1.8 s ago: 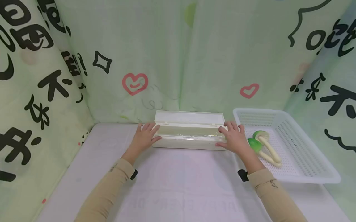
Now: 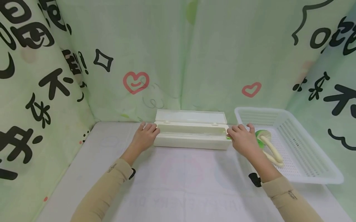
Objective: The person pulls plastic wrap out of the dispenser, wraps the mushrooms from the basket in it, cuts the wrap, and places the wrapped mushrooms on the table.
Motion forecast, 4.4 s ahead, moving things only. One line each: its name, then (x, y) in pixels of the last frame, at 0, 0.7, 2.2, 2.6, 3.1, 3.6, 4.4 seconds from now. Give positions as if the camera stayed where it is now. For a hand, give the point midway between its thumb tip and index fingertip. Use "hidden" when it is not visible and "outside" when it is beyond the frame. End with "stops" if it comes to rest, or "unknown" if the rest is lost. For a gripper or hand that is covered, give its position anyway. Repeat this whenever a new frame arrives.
left hand: (161, 130) (160, 128) (156, 125) (153, 124) (151, 122) (149, 122) (144, 118)
right hand: (232, 135) (237, 136) (240, 134) (241, 132) (244, 133) (244, 131) (246, 131)

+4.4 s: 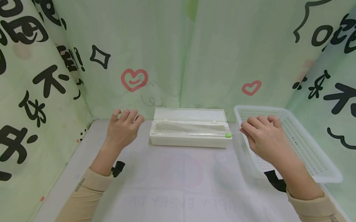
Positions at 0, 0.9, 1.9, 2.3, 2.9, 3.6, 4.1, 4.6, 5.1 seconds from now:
clear plastic wrap sheet: (191, 129) (190, 132) (191, 161) (191, 166) stops
toy mushroom with green cap and cream stem: (267, 141) (267, 141) (267, 141) (267, 141) (267, 141) (267, 141) (267, 141) (267, 141) (259, 133)
left hand: (143, 117) (146, 127) (156, 180) (157, 181) (157, 178) stops
right hand: (247, 130) (246, 140) (233, 191) (230, 191) (231, 190) (234, 174) (265, 123) (264, 126) (259, 131)

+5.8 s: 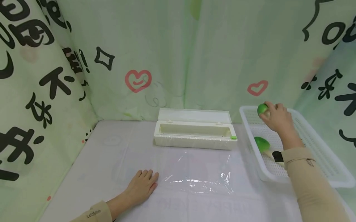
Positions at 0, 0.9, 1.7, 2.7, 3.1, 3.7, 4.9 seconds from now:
clear plastic wrap sheet: (195, 170) (195, 170) (195, 170) (195, 170) (195, 167) (193, 166) (192, 157)
toy mushroom with green cap and cream stem: (265, 112) (187, 163) (183, 172) (190, 171) (190, 171) (190, 171) (189, 158)
left hand: (162, 178) (163, 178) (163, 179) (164, 179) (167, 185) (164, 182) (164, 157)
right hand: (264, 108) (188, 165) (182, 173) (217, 175) (224, 190) (225, 186) (224, 158)

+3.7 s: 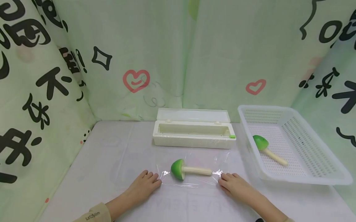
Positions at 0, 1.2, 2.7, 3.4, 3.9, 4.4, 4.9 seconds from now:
clear plastic wrap sheet: (192, 165) (191, 157) (189, 152) (188, 152) stops
toy mushroom with green cap and cream stem: (189, 170) (188, 157) (187, 153) (184, 151) stops
left hand: (163, 182) (163, 157) (170, 145) (178, 146) (182, 158) (182, 152) (183, 150)
right hand: (224, 185) (223, 157) (212, 152) (195, 154) (193, 152) stops

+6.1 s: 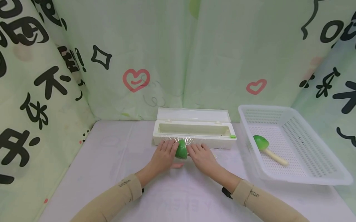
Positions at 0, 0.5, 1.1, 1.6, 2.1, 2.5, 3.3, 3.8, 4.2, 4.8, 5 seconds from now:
clear plastic wrap sheet: (189, 144) (189, 142) (192, 138) (192, 134) (194, 131) (196, 129) (196, 126) (195, 140) (194, 160) stops
toy mushroom with green cap and cream stem: (186, 150) (186, 146) (189, 141) (190, 137) (192, 132) (192, 125) (193, 121) (192, 149) (190, 176) (188, 180) (189, 180)
left hand: (185, 152) (185, 147) (186, 142) (187, 138) (189, 133) (188, 126) (188, 121) (187, 150) (186, 175) stops
right hand: (192, 150) (195, 148) (198, 140) (199, 136) (201, 132) (202, 124) (203, 121) (203, 150) (198, 176) (196, 179) (196, 178)

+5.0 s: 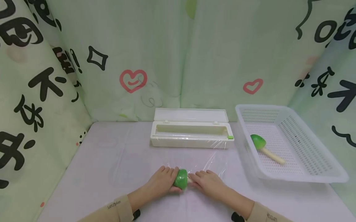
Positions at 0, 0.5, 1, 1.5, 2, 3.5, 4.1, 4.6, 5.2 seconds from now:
clear plastic wrap sheet: (195, 162) (194, 158) (195, 158) (194, 155) (193, 152) (188, 148) (188, 147) (191, 149) (205, 153)
toy mushroom with green cap and cream stem: (187, 180) (186, 175) (187, 173) (188, 168) (188, 164) (186, 153) (186, 151) (188, 151) (193, 152)
left hand: (185, 178) (185, 174) (180, 174) (174, 165) (187, 166) (188, 153) (188, 151) (190, 150) (204, 136)
right hand: (194, 178) (195, 174) (198, 174) (199, 170) (198, 165) (194, 150) (193, 149) (201, 150) (230, 134)

